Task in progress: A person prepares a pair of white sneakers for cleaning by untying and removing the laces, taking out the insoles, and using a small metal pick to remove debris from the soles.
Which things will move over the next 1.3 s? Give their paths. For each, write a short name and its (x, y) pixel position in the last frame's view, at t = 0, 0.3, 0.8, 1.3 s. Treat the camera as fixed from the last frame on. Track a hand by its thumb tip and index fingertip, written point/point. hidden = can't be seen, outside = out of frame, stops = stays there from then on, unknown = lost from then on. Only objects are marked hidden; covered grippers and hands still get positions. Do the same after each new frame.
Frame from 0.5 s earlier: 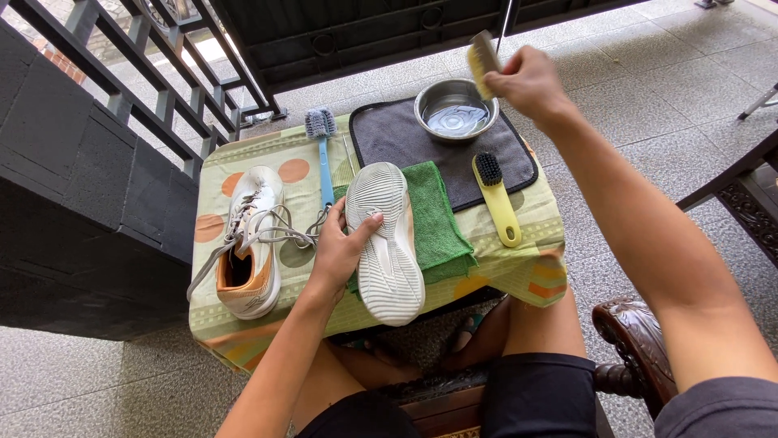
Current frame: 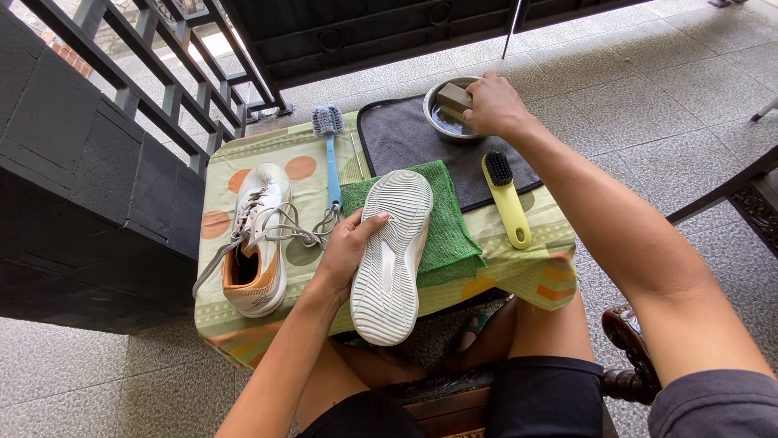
wooden brush with yellow bristles: (455, 102) (468, 64) (472, 61) (490, 52)
right hand: (466, 115)/(468, 94) (471, 85)/(479, 65) (470, 87)/(486, 55) (480, 79)/(504, 52)

